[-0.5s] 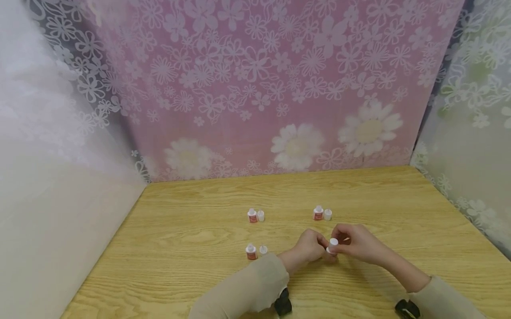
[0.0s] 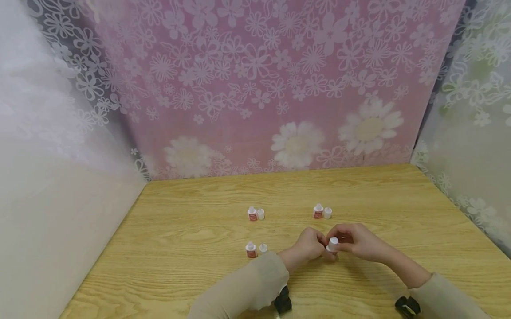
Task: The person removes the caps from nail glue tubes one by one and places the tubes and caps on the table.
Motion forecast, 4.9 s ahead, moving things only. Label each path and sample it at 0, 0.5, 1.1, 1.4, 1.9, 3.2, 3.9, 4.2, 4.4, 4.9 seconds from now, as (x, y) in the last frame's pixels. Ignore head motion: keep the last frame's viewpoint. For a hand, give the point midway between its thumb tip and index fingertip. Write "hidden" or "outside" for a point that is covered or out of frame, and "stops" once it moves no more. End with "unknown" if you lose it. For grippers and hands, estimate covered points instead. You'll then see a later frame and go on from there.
white nail glue cap with brush: (334, 242) (333, 241) (334, 236) (336, 231) (338, 230) (347, 226) (351, 222) (351, 221) (350, 221) (345, 228)
right hand: (333, 243) (336, 243) (335, 236) (337, 231) (338, 230) (350, 225) (358, 224) (359, 226) (357, 226) (348, 227)

